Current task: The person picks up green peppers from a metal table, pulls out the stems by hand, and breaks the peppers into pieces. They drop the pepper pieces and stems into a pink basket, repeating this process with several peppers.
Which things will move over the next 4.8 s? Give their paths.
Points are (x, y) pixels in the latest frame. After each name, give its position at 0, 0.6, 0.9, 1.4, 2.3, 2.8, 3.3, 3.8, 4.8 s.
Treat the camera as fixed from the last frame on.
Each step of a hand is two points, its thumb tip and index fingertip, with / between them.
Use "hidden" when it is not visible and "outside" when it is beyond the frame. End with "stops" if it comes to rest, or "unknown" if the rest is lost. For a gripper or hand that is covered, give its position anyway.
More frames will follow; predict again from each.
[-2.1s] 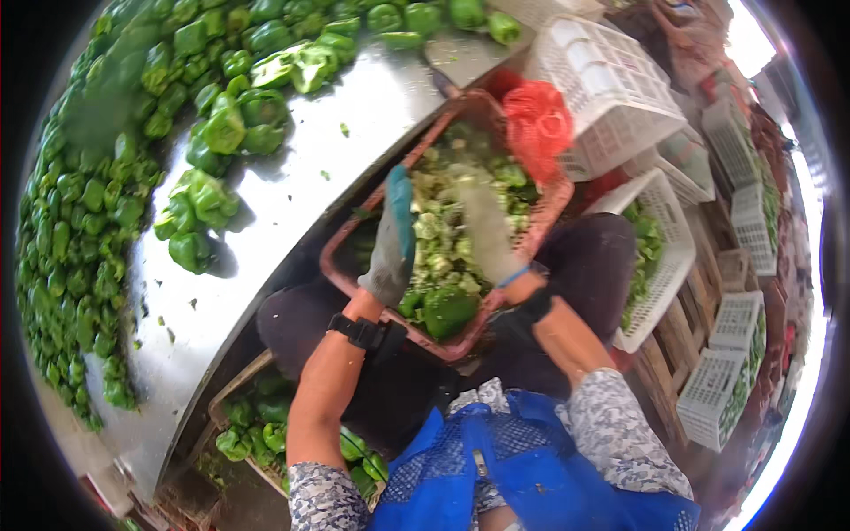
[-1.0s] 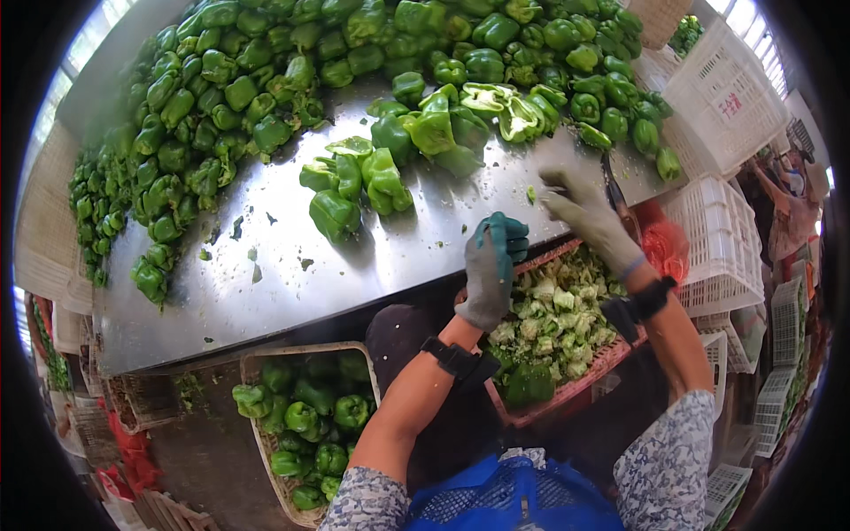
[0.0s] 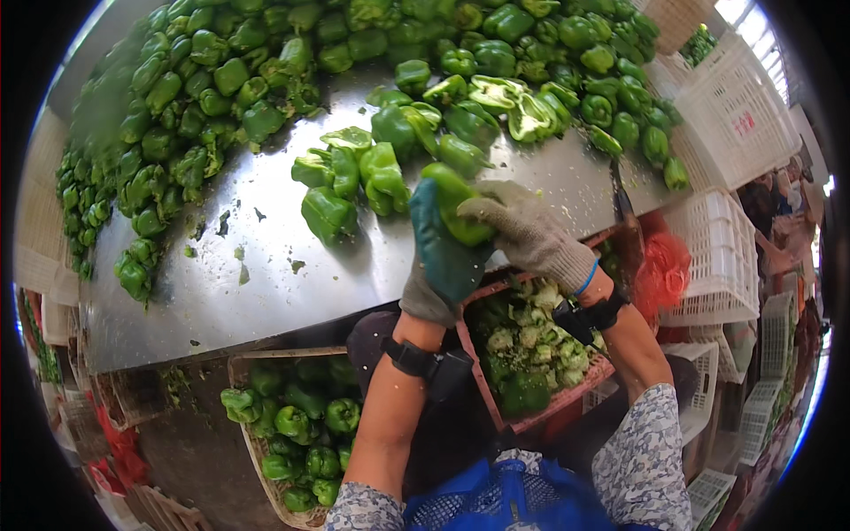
large light green pepper half: (458, 203) (517, 254) (542, 286) (535, 280) (558, 272) (539, 250) (538, 255) (543, 274) (573, 281)
pale pepper core with green flesh: hidden hidden hidden hidden hidden (588, 278) (553, 228) stops
left hand: (432, 186)/(462, 170) (515, 251)/(528, 206) (562, 311)/(553, 239) (552, 287)/(544, 257) (547, 259)/(557, 256) (511, 211)/(545, 215) (534, 255)/(525, 222) (522, 245)/(541, 239) (581, 296)/(580, 246)
right hand: (498, 225)/(473, 194) (517, 237)/(522, 228) (530, 253)/(511, 255) (530, 287)/(521, 276) (563, 304)/(555, 282) (593, 270)/(596, 241) (548, 255)/(559, 225) (568, 239)/(565, 243) (579, 298)/(580, 296)

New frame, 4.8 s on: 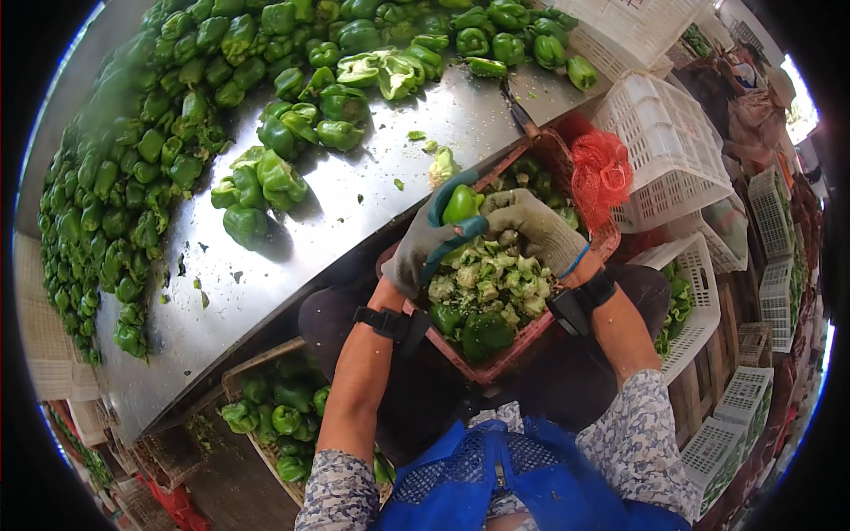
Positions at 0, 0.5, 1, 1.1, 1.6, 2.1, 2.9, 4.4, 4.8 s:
large light green pepper half: (462, 206) (481, 211) (517, 237) (489, 224) (477, 229) (478, 228) (601, 201) hidden hidden
pale pepper core with green flesh: (442, 166) (442, 166) (442, 166) (442, 166) (442, 166) (442, 166) (442, 166) (445, 197) (463, 226)
left hand: (478, 218)/(472, 171) (505, 223)/(484, 178) (534, 245)/(513, 198) (502, 214)/(501, 189) (448, 185)/(479, 183) (461, 194)/(464, 188) (464, 184)/(474, 172) (452, 189)/(448, 164) (445, 195)/(471, 195)
right hand: (486, 222)/(486, 220) (562, 208)/(546, 203) (557, 212)/(530, 204) (547, 203)/(511, 199) (513, 249)/(521, 233) (472, 261)/(487, 246) (631, 225)/(622, 213) (445, 220)/(439, 175) (478, 212)/(471, 206)

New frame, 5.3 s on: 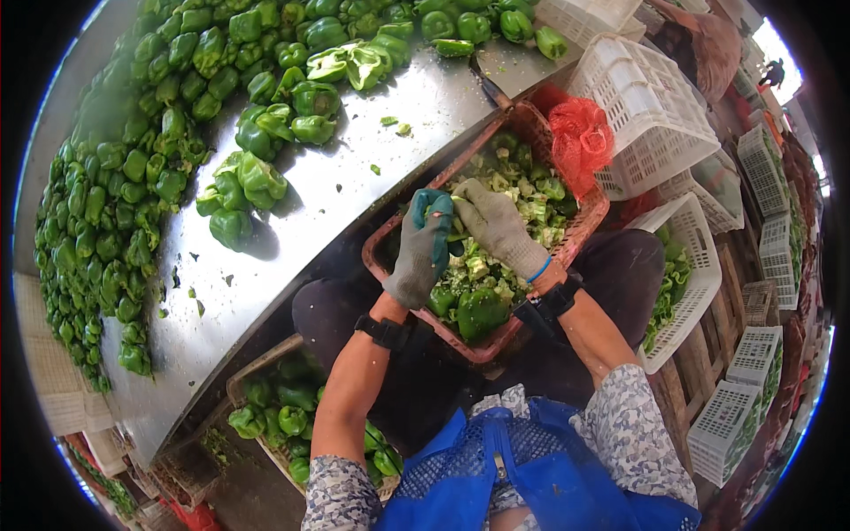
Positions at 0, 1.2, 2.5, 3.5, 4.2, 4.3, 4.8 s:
pale pepper core with green flesh: (450, 212) (473, 187) (499, 190) (473, 192) (511, 197) (514, 192) (507, 188)
left hand: (445, 194)/(449, 198) (449, 189)/(456, 181) (484, 184)/(505, 175) (462, 181)/(466, 183) (450, 181)/(466, 189) (452, 185)/(441, 164) (507, 202)/(499, 178)
right hand: (453, 200)/(464, 196) (476, 186)/(473, 183) (506, 204)/(515, 184) (473, 203)/(482, 189) (514, 188)/(505, 194) (525, 184)/(513, 190) (506, 183)/(494, 191)

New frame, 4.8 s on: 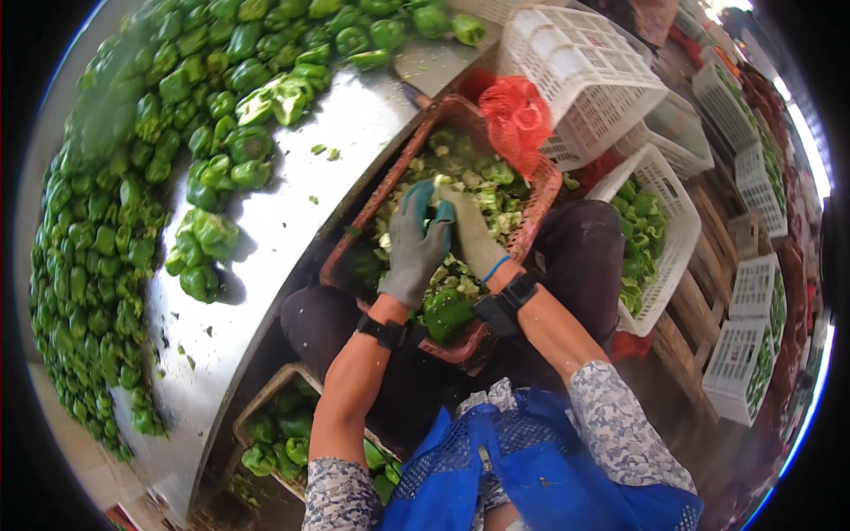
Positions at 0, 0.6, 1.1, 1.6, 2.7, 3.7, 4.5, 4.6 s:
pale pepper core with green flesh: (441, 187) (453, 158) hidden hidden hidden hidden hidden hidden
dark green pepper half: (368, 60) (368, 60) (368, 60) (368, 60) (368, 60) (368, 60) (343, 198) (346, 198)
small pale pepper scrap: (571, 182) (571, 182) (571, 182) hidden (568, 152) hidden hidden hidden
left hand: (442, 201)/(429, 179) (399, 194)/(411, 172) (428, 211)/(429, 203) (454, 214)/(453, 217) (449, 231)/(437, 223) (425, 244)/(421, 203) (309, 196)/(329, 167) (313, 196)/(329, 168)
right hand: (441, 181)/(432, 192) (452, 162)/(456, 150) (603, 161)/(605, 161) (609, 172)/(615, 160) (567, 164)/(568, 164) (402, 66)/(399, 52) (373, 200)/(354, 186) (374, 208)/(352, 192)

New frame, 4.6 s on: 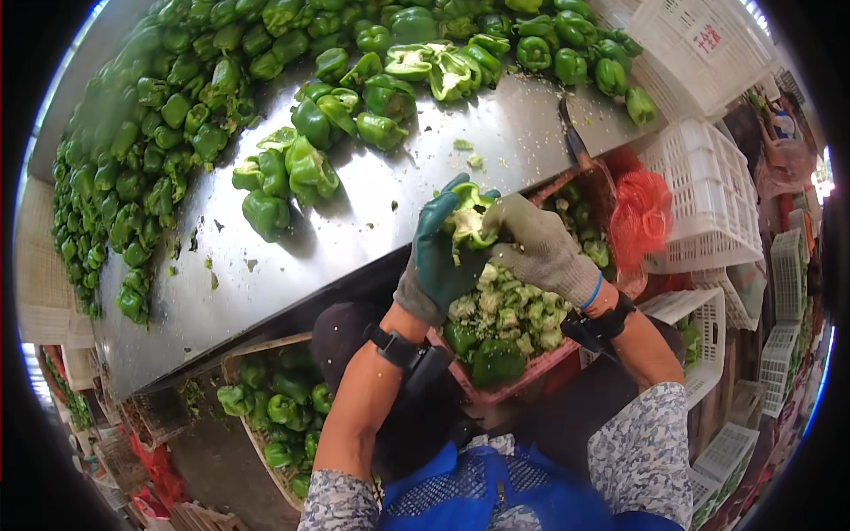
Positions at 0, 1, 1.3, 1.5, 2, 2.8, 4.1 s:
dark green pepper half: (471, 216) (420, 237) (411, 241) (400, 246) (439, 230) hidden hidden
left hand: (447, 203)/(470, 178) (433, 208)/(443, 188) (432, 210)/(433, 192) (364, 225)/(387, 202) (431, 220)/(448, 194) (506, 250)/(520, 231) (519, 255)/(553, 254)
right hand: (498, 245)/(490, 222) (463, 215)/(460, 201) (462, 208)/(461, 196) (450, 185)/(446, 193) (446, 252)/(449, 242) (500, 283)/(509, 262) (513, 282)/(529, 280)

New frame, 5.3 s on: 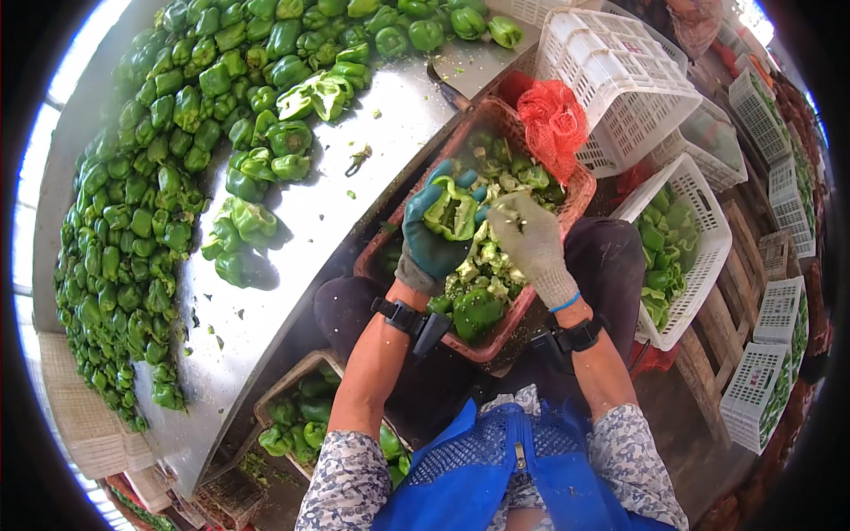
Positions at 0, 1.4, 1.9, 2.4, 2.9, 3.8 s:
dark green pepper half: (450, 210) (452, 223) (447, 194) (438, 222) (421, 226) (433, 195)
left hand: (430, 185)/(452, 160) (448, 195)/(463, 177) (454, 185)/(443, 166) (417, 191)/(442, 182) (380, 200)/(397, 214) (403, 225)/(389, 199)
right hand: (492, 207)/(504, 196) (447, 215)/(455, 221) (535, 179)/(511, 179) (474, 183)/(449, 182) (414, 231)/(417, 216) (462, 171)/(448, 191)

